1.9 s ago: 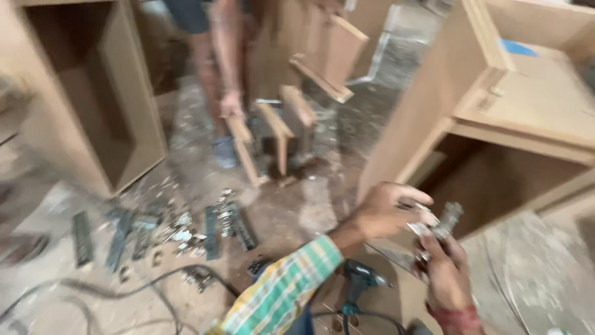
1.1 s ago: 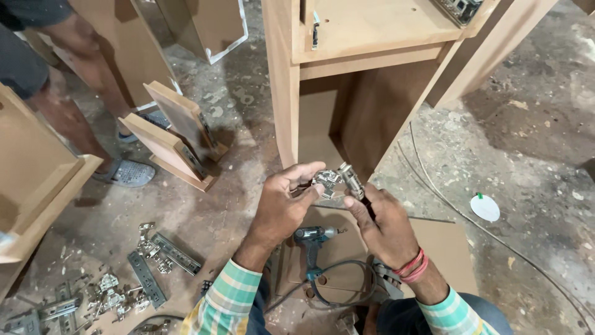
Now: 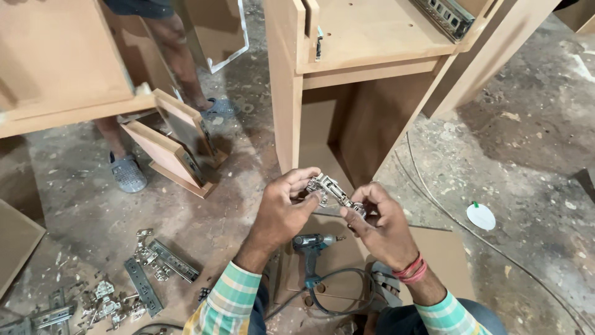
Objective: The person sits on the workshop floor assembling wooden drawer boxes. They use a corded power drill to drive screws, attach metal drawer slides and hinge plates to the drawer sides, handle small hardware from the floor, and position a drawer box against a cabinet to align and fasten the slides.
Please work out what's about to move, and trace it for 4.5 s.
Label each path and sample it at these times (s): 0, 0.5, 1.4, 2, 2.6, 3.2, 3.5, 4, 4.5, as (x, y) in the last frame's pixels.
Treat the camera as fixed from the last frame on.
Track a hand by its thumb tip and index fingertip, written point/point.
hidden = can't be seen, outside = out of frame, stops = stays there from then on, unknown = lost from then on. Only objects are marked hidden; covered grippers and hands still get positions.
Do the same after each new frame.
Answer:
left hand: (320, 194)/(320, 172) (328, 202)/(331, 180) (317, 195)/(318, 171) (328, 190)/(329, 182) (330, 186)/(328, 190) (169, 271)/(167, 277) (191, 317)/(187, 319) (160, 306)/(150, 300) (186, 306)/(177, 292)
right hand: (342, 211)/(350, 205) (357, 208)/(363, 193) (340, 209)/(344, 192) (335, 214)/(342, 199) (333, 214)/(340, 201) (323, 229)/(325, 209) (327, 240)/(327, 220) (325, 238)/(330, 231) (500, 273)/(545, 219)

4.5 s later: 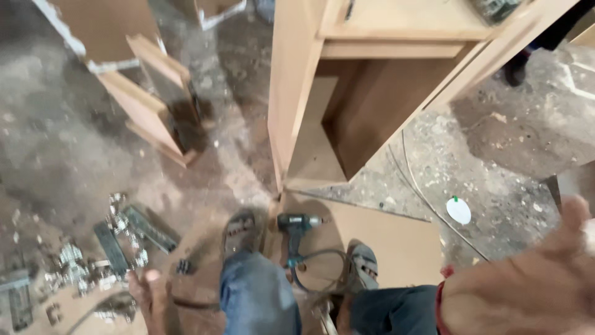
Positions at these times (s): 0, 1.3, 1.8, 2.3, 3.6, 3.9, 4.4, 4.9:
wooden cabinet with open drawer compartment: (367, 65) (333, 53) (328, 60) (339, 65) (346, 84) (362, 88) (395, 101) (404, 94)
metal drawer slide: (350, 9) (350, 9) (350, 9) (350, 9) (359, 90) (362, 89) (354, 87) (356, 85)
left hand: (163, 280)/(153, 265) outside outside outside (351, 121)/(355, 18) (360, 120)/(356, 23) (358, 122)/(322, 19) (364, 115)/(330, 13)

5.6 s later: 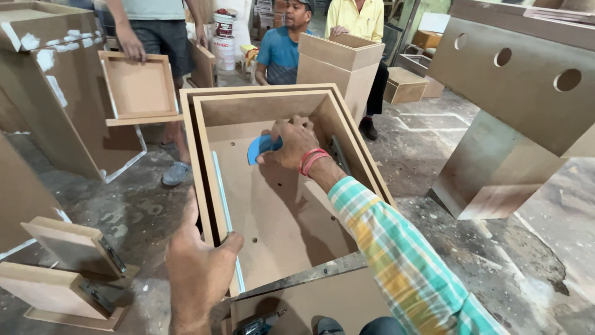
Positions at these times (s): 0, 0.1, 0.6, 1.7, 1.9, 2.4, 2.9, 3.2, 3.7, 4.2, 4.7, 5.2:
wooden cabinet with open drawer compartment: (282, 184) (282, 185) (281, 185) (278, 208) (273, 190) (277, 183) (279, 185) (278, 186) (269, 188) (264, 191) stops
blue semicircular scraper: (263, 147) (267, 155) (282, 165) hidden hidden (271, 150) stops
teal corded power drill: (255, 327) (255, 327) (255, 327) outside (257, 331) outside outside outside (285, 206) (270, 211) stops
metal drawer slide: (228, 219) (228, 219) (227, 218) (214, 214) (219, 197) (219, 191) (212, 215) (214, 214) (210, 226) (207, 239) (203, 249) (203, 249)
left hand: (237, 235)/(192, 186) (236, 236)/(193, 187) (233, 236)/(195, 184) (192, 190)/(178, 174) (203, 183)/(193, 166) (217, 204)/(206, 152) (209, 222)/(188, 177) (212, 218)/(175, 183) (212, 252)/(163, 218) (209, 256)/(161, 228) (201, 273)/(160, 230) (203, 272)/(162, 232)
right hand: (263, 164)/(277, 140) (268, 171)/(278, 142) (288, 174)/(298, 151) outside outside/(262, 320) outside outside outside/(321, 334) (286, 196)/(276, 208) (276, 199)/(263, 213) (274, 202)/(262, 217) (273, 202)/(261, 217)

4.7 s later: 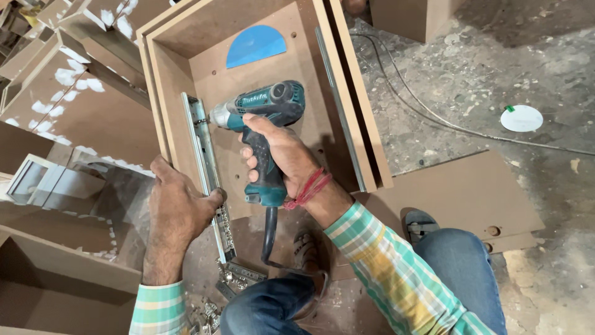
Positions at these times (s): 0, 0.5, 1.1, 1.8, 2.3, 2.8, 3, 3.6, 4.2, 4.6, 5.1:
wooden cabinet with open drawer compartment: (263, 102) (264, 100) (267, 102) (269, 102) (269, 101) (269, 102) (270, 101) (267, 100) (266, 103) (263, 105) (263, 129)
teal corded power drill: (264, 126) (263, 124) (267, 115) (268, 119) (269, 119) (270, 119) (276, 128) (285, 170) (295, 165) (299, 164) (290, 179)
metal drawer slide: (208, 175) (208, 175) (211, 175) (210, 175) (210, 175) (209, 175) (211, 175) (210, 166) (208, 169) (208, 167) (210, 187)
left hand: (220, 193)/(168, 165) (221, 192)/(170, 166) (222, 193)/(170, 164) (221, 193)/(168, 161) (220, 193)/(166, 159) (220, 191)/(167, 160) (217, 184)/(168, 159) (222, 186)/(168, 146) (220, 182)/(164, 152) (217, 180)/(165, 155) (219, 204)/(171, 176)
right hand: (248, 117)/(246, 136) (248, 117)/(245, 136) (249, 101)/(249, 124) (254, 109)/(250, 131) (254, 107)/(251, 131) (254, 108)/(252, 132) (260, 120)/(257, 137) (269, 180)/(274, 188) (274, 170)/(278, 182) (283, 163)/(279, 179) (276, 174)/(271, 191)

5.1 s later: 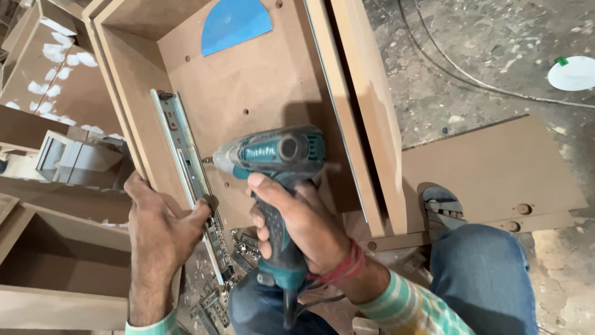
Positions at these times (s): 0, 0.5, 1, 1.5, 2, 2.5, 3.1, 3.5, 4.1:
wooden cabinet with open drawer compartment: (249, 112) (242, 137) (238, 143) (239, 145) (242, 144) (247, 143) (247, 141) (247, 141) (248, 136)
teal corded power drill: (274, 181) (269, 200) (264, 206) (267, 208) (260, 197) (267, 202) (269, 203) (268, 206) (276, 203)
metal drawer slide: (192, 183) (184, 195) (181, 201) (180, 202) (184, 204) (192, 205) (190, 203) (191, 205) (186, 188)
left hand: (205, 202)/(147, 174) (198, 216)/(138, 199) (198, 224)/(133, 203) (196, 224)/(136, 208) (202, 226)/(146, 209) (203, 213)/(144, 204) (202, 213)/(141, 199) (204, 221)/(144, 200) (189, 173)/(144, 206)
right hand: (256, 179)/(253, 196) (248, 204)/(240, 205) (245, 213)/(237, 210) (246, 214)/(237, 211) (241, 202)/(232, 208) (247, 207)/(236, 207) (250, 210)/(240, 209) (249, 215)/(245, 222) (254, 209)/(248, 204)

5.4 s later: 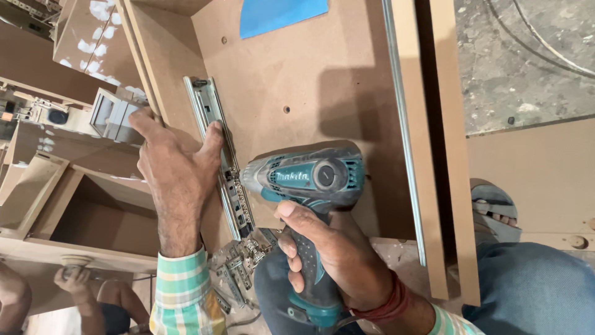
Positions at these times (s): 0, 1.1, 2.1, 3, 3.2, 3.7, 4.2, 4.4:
wooden cabinet with open drawer compartment: (293, 112) (307, 109) (313, 101) (312, 114) (308, 116) (305, 119) stops
teal corded power drill: (305, 200) (315, 195) (346, 199) (333, 231) (331, 236) (319, 239) (323, 244) (316, 242)
metal drawer slide: (220, 158) (227, 154) (232, 144) (226, 143) (224, 143) (220, 145) (220, 140) (218, 139)
left hand: (218, 128)/(155, 112) (226, 123)/(161, 106) (248, 128)/(152, 74) (236, 155)/(148, 86) (230, 150)/(146, 87) (226, 146)/(140, 101) (224, 140)/(141, 95) (223, 140)/(140, 96)
right hand: (286, 208)/(277, 212) (292, 201)/(291, 217) (322, 210)/(318, 205) (314, 243)/(304, 244) (313, 245)/(302, 250) (300, 250)/(292, 251) (300, 254)/(294, 252) (295, 254)/(287, 253)

